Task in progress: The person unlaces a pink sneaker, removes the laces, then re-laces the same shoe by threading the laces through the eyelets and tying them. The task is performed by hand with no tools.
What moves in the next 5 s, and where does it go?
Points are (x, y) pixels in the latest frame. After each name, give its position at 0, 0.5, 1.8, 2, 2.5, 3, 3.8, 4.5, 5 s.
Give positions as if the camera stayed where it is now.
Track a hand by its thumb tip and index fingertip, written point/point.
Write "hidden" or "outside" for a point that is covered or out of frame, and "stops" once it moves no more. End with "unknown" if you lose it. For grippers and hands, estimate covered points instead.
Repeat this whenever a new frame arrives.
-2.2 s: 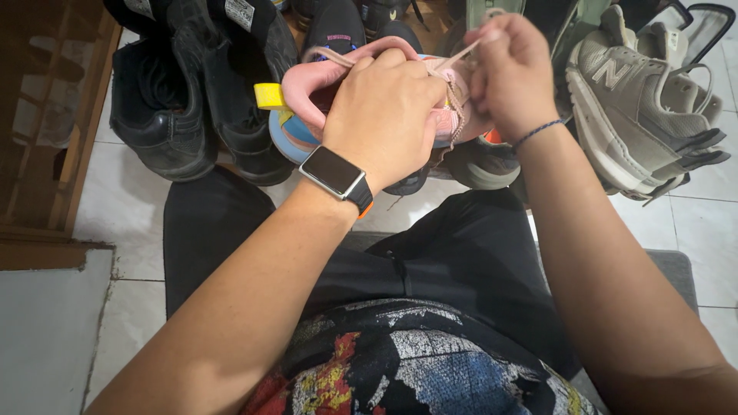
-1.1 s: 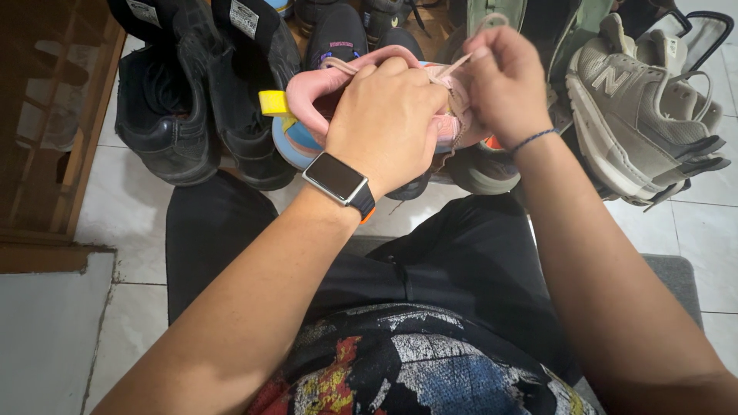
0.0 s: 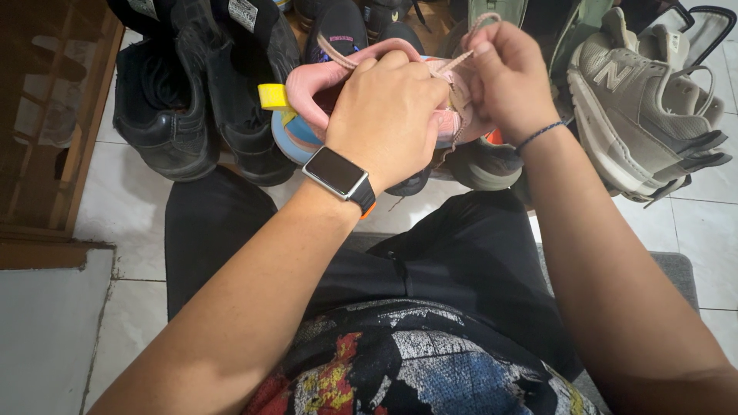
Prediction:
pink shoelace: (454, 65) (447, 68) (449, 65) (456, 62) (451, 63) (458, 63) (448, 63) (464, 127) (462, 104)
right hand: (470, 41)/(466, 49) (444, 71)/(438, 63) (445, 70)/(445, 68) (494, 33)/(485, 37) (447, 78)/(443, 63) (467, 41)/(463, 45) (460, 34)/(458, 42) (485, 202)/(471, 204) (488, 116)/(490, 106)

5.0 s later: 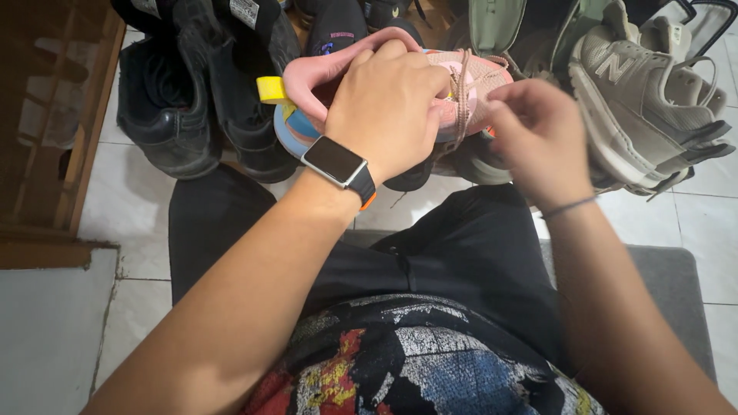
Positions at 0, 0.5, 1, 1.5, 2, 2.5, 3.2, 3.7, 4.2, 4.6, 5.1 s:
pink sneaker: (392, 91) (392, 91) (393, 89) (400, 107) (395, 104) (403, 101) (410, 108) stops
pink shoelace: (464, 98) (460, 76) (428, 120) (381, 90) (380, 120) (459, 95) (455, 83) (449, 77) stops
left hand: (440, 109)/(434, 101) (441, 99)/(451, 41) (455, 75)/(441, 77) (428, 40)/(415, 59) (186, 108)/(184, 125) (467, 60)/(465, 39) (433, 71)/(437, 55) (434, 69)/(438, 61) (446, 70)/(439, 57) (446, 67)/(439, 55) (442, 63)/(439, 47)
right hand: (490, 108)/(492, 98) (467, 63)/(462, 82) (461, 101)/(472, 86) (449, 91)/(477, 88) (460, 90)/(463, 85) (475, 87)/(471, 79) (466, 89)/(471, 84) (466, 64)/(474, 68) (457, 81)/(469, 74) (465, 64)/(469, 66) (463, 70)/(469, 67)

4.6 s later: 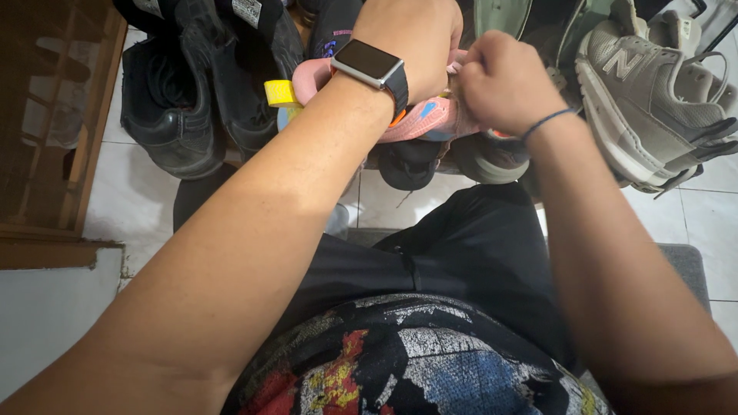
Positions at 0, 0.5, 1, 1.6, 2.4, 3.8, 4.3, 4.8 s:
pink shoelace: (452, 74) (452, 71) (453, 72) (454, 105) (451, 90) (440, 79) (450, 72) (451, 73)
left hand: (449, 63)/(443, 51) (445, 60)/(443, 43) (449, 63)/(443, 44) (454, 75)/(454, 51) (420, 93)/(419, 85) (416, 70)/(419, 59) stops
right hand: (469, 61)/(472, 64) (467, 66)/(473, 64) (459, 79)/(472, 73) (461, 91)/(466, 70) (460, 87)/(467, 66) (462, 76)/(471, 79) (465, 65)/(463, 80) (466, 60)/(466, 69)

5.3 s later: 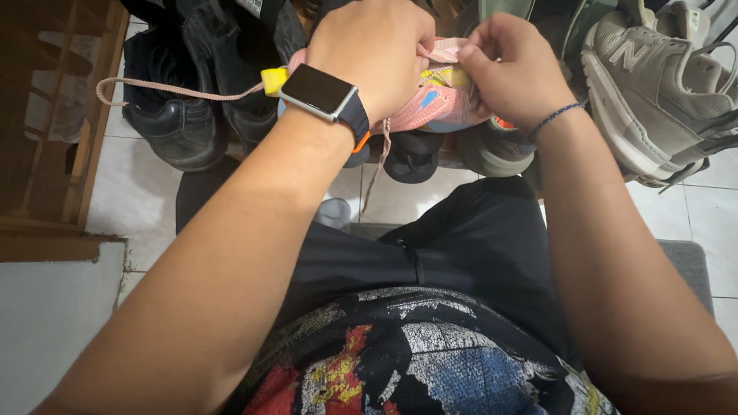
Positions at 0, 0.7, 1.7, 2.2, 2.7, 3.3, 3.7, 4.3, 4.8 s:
pink shoelace: (452, 66) (463, 60) (466, 57) (469, 54) (456, 64) (466, 54) (454, 59) (464, 50) (460, 63)
right hand: (463, 49)/(470, 53) (476, 42)/(477, 45) (466, 52)/(467, 50) (513, 33)/(508, 39) (465, 62)/(463, 47) (504, 29)/(506, 29) (456, 50)/(454, 49) (502, 13)/(495, 21) (465, 46)/(471, 37)

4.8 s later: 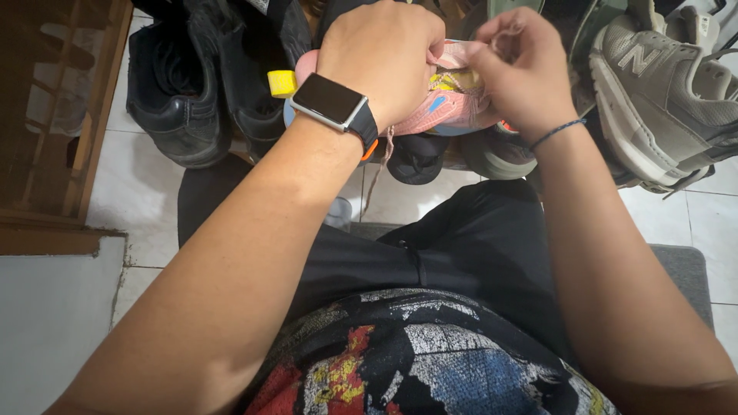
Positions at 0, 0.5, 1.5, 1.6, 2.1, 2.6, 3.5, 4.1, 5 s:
pink shoelace: (470, 63) (478, 56) (481, 56) (484, 52) (486, 49) (485, 62) (484, 51) (490, 57) (488, 48)
right hand: (476, 46)/(483, 38) (482, 48)/(483, 55) (471, 58)/(471, 58) (473, 55)/(473, 56) (514, 26)/(512, 29) (505, 28)/(507, 29) (506, 38)/(508, 36) (543, 13)/(544, 19) (513, 26)/(513, 33)

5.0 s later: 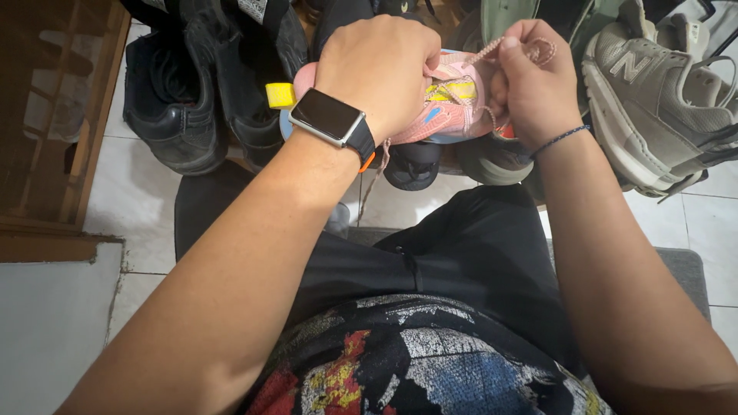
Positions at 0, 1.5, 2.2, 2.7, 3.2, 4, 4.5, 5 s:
pink shoelace: (482, 55) (493, 58) (458, 81) (453, 84) (466, 79) (464, 81) (470, 68) (514, 77)
left hand: (419, 69)/(423, 63) (414, 71)/(420, 64) (414, 67)/(420, 62) (412, 65)/(423, 58) (434, 47)/(434, 39) (453, 58)/(456, 53) (449, 51)/(453, 41) (446, 50)/(451, 38)
right hand: (507, 33)/(507, 40) (564, 11)/(559, 27) (468, 67)/(471, 63) (471, 59)/(480, 55) (471, 55)/(469, 57) (466, 57)/(466, 59) (479, 48)/(475, 58) outside/(565, 6)

